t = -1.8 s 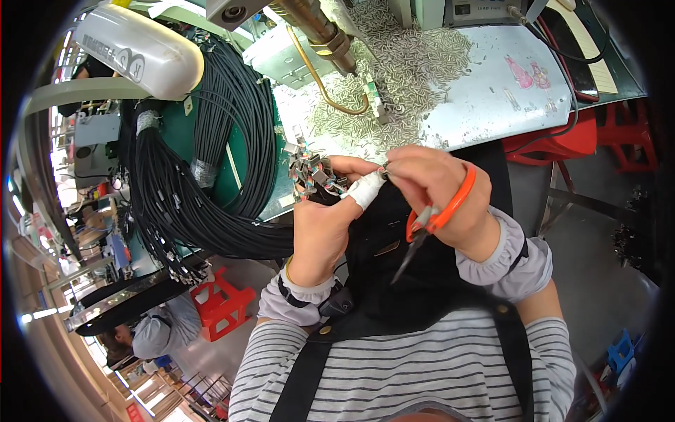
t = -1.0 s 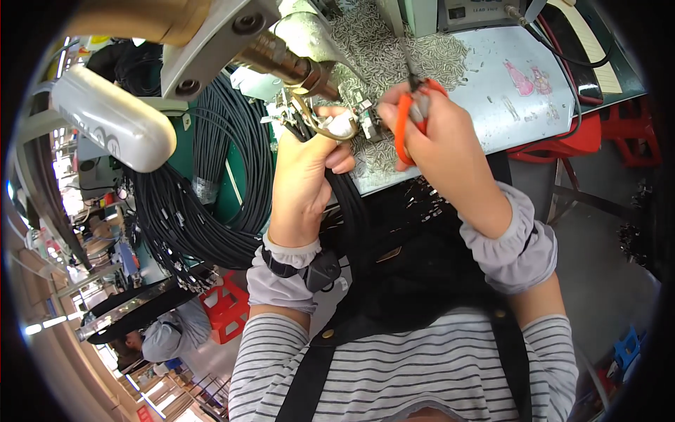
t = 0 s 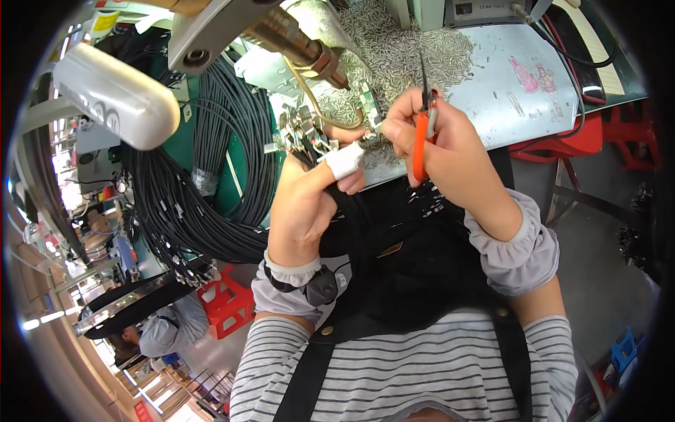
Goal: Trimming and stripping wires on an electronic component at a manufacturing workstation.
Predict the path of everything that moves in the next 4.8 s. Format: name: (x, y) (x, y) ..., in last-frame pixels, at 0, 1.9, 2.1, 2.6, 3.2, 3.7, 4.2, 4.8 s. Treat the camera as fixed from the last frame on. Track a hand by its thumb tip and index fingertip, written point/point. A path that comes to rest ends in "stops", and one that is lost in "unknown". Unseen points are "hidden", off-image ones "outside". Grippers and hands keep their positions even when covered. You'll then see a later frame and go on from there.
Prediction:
orange-handled scissors: (426, 119) (454, 158) (459, 183) (461, 201) (439, 243) (445, 239) (434, 257) (412, 201)
bundle of black cables with metal connectors: (307, 143) (337, 207) (333, 202) (322, 193) (317, 203) (322, 191) (318, 203) (306, 187)
left hand: (354, 150)/(354, 132) (384, 217)/(377, 200) (383, 215)/(383, 198) (376, 205)/(373, 183) (372, 210)/(365, 184) (370, 206)/(381, 190) (377, 206)/(373, 190) (358, 189)/(352, 174)
right hand: (387, 127)/(395, 134) (402, 165)/(401, 164) (398, 175)/(398, 163) (423, 162)/(425, 146) (416, 192)/(400, 189) (415, 197)/(405, 188) (412, 203)/(410, 194) (392, 210)/(420, 209)

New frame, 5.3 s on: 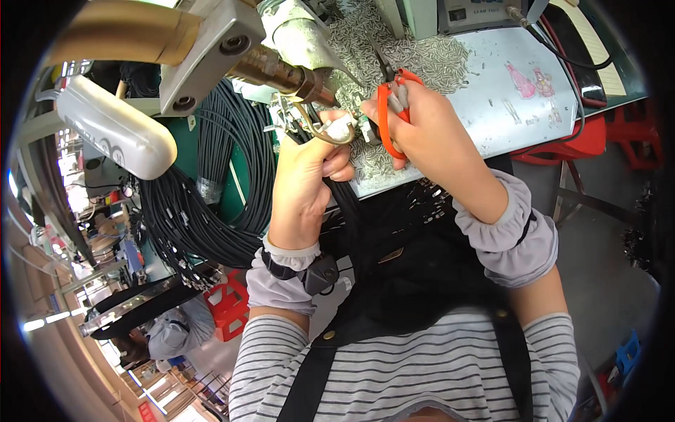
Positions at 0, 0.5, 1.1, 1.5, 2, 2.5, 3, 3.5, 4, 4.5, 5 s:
orange-handled scissors: (393, 93) (390, 100) (425, 135) (425, 132) (429, 233) (430, 228) (427, 225) (410, 200) (399, 99) (387, 103) (413, 125)
bundle of black cables with metal connectors: (295, 122) (298, 138) (289, 169) (343, 201) (328, 196) (320, 191) (326, 189) (313, 200) (300, 125) (301, 138) (293, 146)
left hand: (342, 123)/(342, 118) (337, 128)/(332, 120) (335, 154)/(332, 142) (386, 200)/(392, 185) (377, 199)/(375, 182) (373, 195)/(374, 176) (380, 200)/(375, 187) (371, 196)/(363, 181) (346, 124)/(343, 117) (335, 126)/(328, 113) (341, 157)/(345, 144)
right hand: (373, 107)/(381, 117) (370, 117)/(377, 117) (383, 138)/(392, 139) (386, 151)/(390, 159) (409, 174)/(411, 163) (403, 184)/(403, 174) (403, 183)/(401, 176) (395, 215)/(426, 211) (381, 110)/(395, 119) (367, 117)/(375, 115) (382, 132)/(386, 136)

